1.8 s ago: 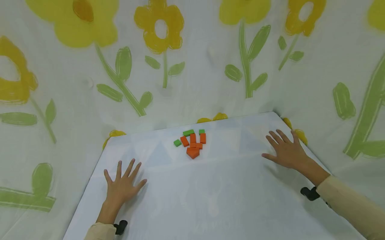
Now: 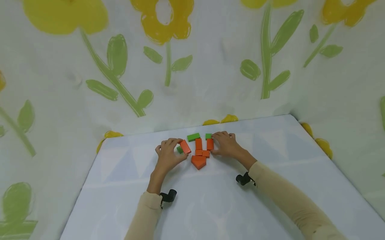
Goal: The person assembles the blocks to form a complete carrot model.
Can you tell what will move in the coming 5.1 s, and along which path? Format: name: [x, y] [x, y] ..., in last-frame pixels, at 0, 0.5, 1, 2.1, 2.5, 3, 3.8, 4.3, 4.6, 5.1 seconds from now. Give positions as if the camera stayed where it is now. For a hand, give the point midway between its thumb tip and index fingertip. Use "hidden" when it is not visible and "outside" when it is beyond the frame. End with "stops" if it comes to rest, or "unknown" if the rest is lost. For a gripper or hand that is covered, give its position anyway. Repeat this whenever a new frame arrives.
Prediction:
orange rectangular block: [185, 147] [186, 172] [188, 181] stops
orange rectangular block: [210, 144] [210, 143] [212, 144] [194, 182] stops
orange rectangular block: [199, 144] [199, 144] [199, 144] [199, 144] [199, 144] [199, 144] [198, 143] [200, 143] [203, 145] [204, 163]
left hand: [184, 148] [185, 173] [186, 182] stops
right hand: [210, 145] [210, 144] [211, 145] [194, 184] [194, 185] [201, 154] [197, 143] [199, 144] [202, 147] [204, 165]

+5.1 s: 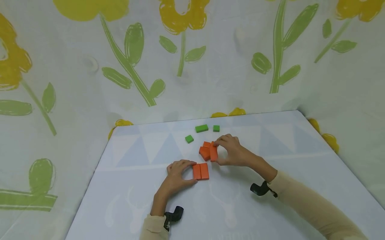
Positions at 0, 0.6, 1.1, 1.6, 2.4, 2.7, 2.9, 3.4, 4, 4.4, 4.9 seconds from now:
orange rectangular block: [214, 153] [212, 168] stops
small orange square block: [214, 145] [214, 145] [214, 145] [214, 145] [217, 144] [218, 150] [214, 160] [205, 179] [202, 183] stops
right hand: [213, 155] [211, 170] [211, 171] [215, 147] [218, 146] [219, 152] [215, 163] [206, 181] [202, 185] [204, 180] [207, 144]

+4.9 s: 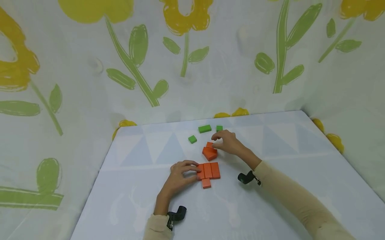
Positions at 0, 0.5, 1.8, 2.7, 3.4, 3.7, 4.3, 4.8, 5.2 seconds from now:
small orange square block: [209, 145] [210, 143] [216, 177] [215, 181] stops
orange rectangular block: [210, 151] [210, 151] [210, 151] [210, 151] [210, 151] [207, 150] [212, 147] [215, 159] [213, 175]
right hand: [211, 145] [210, 144] [215, 180] [214, 184] [215, 151] [211, 153] [216, 150] [220, 162] [218, 178]

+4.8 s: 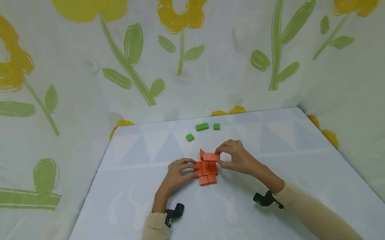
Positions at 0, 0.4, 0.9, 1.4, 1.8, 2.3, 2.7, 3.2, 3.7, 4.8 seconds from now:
orange rectangular block: [211, 157] [210, 173] [209, 187] stops
orange triangular block: [202, 154] [202, 154] [202, 154] [202, 154] [202, 154] [202, 154] [203, 152] [207, 158] [210, 182] [210, 194]
right hand: [216, 160] [215, 175] [213, 188] [214, 188] [213, 184] [203, 155] [201, 155] [205, 161] [207, 185] [208, 195]

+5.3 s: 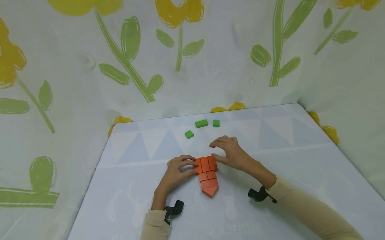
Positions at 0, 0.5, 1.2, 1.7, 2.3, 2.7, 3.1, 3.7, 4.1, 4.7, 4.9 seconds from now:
green rectangular block: [202, 123] [202, 123] [202, 124] [202, 140] [202, 152] stops
small green square block: [189, 134] [189, 134] [189, 134] [189, 134] [189, 134] [189, 134] [189, 134] [188, 135] [191, 141] [192, 149] [193, 149]
right hand: [210, 152] [206, 124] [205, 125] [206, 140] [205, 153] [206, 153] [200, 141] [189, 135] [191, 141] [193, 148] [195, 143]

